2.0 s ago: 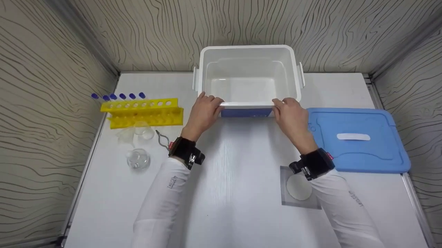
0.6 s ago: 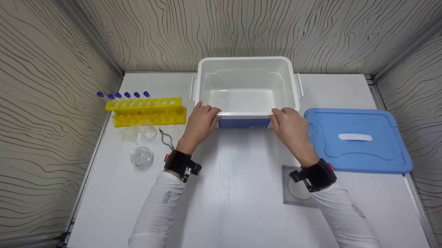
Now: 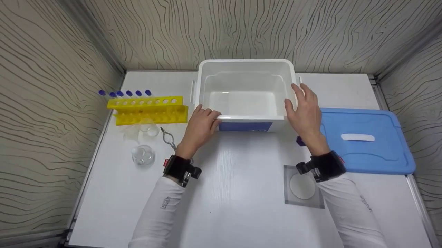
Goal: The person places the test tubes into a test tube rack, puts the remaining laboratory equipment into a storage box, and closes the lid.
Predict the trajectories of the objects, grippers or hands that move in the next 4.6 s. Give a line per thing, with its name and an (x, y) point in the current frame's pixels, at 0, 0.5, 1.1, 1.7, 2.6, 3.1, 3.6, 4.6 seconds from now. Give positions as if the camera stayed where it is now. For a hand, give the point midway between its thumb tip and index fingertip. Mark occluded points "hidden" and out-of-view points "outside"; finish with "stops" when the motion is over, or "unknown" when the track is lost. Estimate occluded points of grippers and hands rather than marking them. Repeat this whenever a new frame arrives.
white plastic storage box: (247, 92) (246, 96) (245, 100) (244, 104) (246, 109) (246, 111) (248, 114) (246, 118)
left hand: (226, 123) (225, 128) (224, 133) (218, 126) (205, 106) (204, 108) (204, 110) (202, 115)
right hand: (294, 98) (296, 93) (297, 98) (298, 104) (300, 110) (301, 111) (298, 104) (299, 108)

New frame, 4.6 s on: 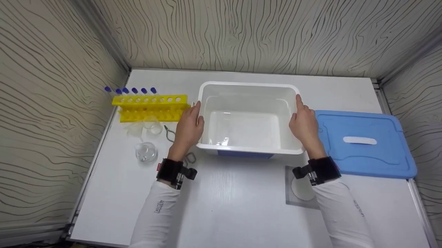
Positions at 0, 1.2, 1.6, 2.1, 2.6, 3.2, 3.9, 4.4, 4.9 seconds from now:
left hand: (206, 114) (185, 139) (184, 145) (190, 146) (192, 144) (185, 152) stops

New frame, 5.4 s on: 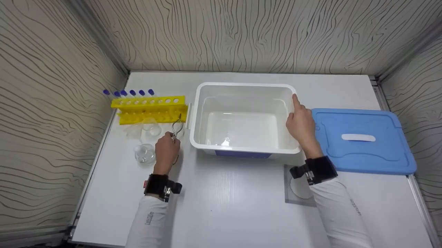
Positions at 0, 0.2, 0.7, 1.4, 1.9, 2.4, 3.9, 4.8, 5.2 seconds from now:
metal crucible tongs: (173, 139) (171, 135) (166, 126) (176, 106) (197, 103) (218, 103) (227, 131) (228, 144) (230, 145)
left hand: (180, 144) (178, 140) (174, 129) (185, 111) (208, 108) (228, 110) (235, 139) (234, 151) (234, 147)

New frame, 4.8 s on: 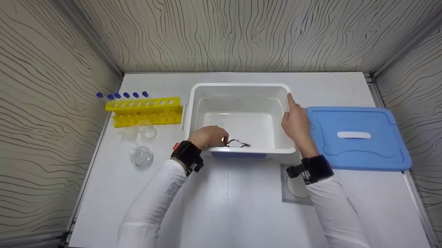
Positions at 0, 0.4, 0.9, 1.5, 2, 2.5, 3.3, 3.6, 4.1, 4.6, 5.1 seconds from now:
small clear beaker: (146, 130) (146, 130) (146, 130) (146, 130) hidden hidden hidden hidden hidden (156, 134) (161, 134)
left hand: (230, 151) (230, 147) (234, 126) (209, 110) (180, 115) (168, 123) (160, 128) (158, 130) (158, 133) (165, 139) (169, 138)

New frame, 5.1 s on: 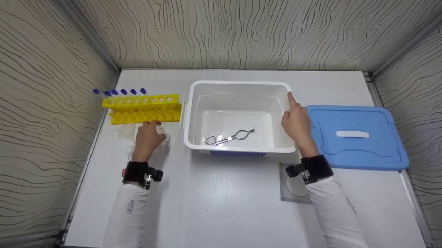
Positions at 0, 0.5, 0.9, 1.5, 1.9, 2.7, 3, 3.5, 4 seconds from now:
small clear beaker: (159, 132) (159, 127) (159, 120) (170, 105) (185, 100) (207, 110) (206, 114) (208, 119) (210, 124)
left hand: (167, 136) (167, 130) (167, 121) (179, 106) (195, 102) (218, 117) (216, 120) (217, 125) (216, 131)

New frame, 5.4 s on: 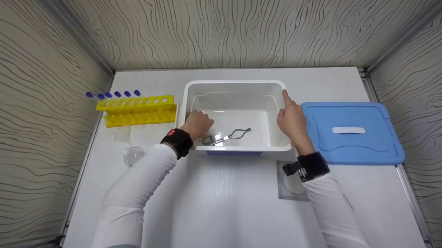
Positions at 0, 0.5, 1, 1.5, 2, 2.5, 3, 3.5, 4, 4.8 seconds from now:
glass alcohol lamp with white cap: (133, 156) (133, 156) (133, 156) (133, 156) (133, 156) (133, 156) (133, 156) (135, 157) (137, 157) (141, 147)
left hand: (210, 135) (212, 134) (219, 126) (206, 113) (165, 128) (146, 145) (139, 150) (139, 151) (144, 156) (150, 145)

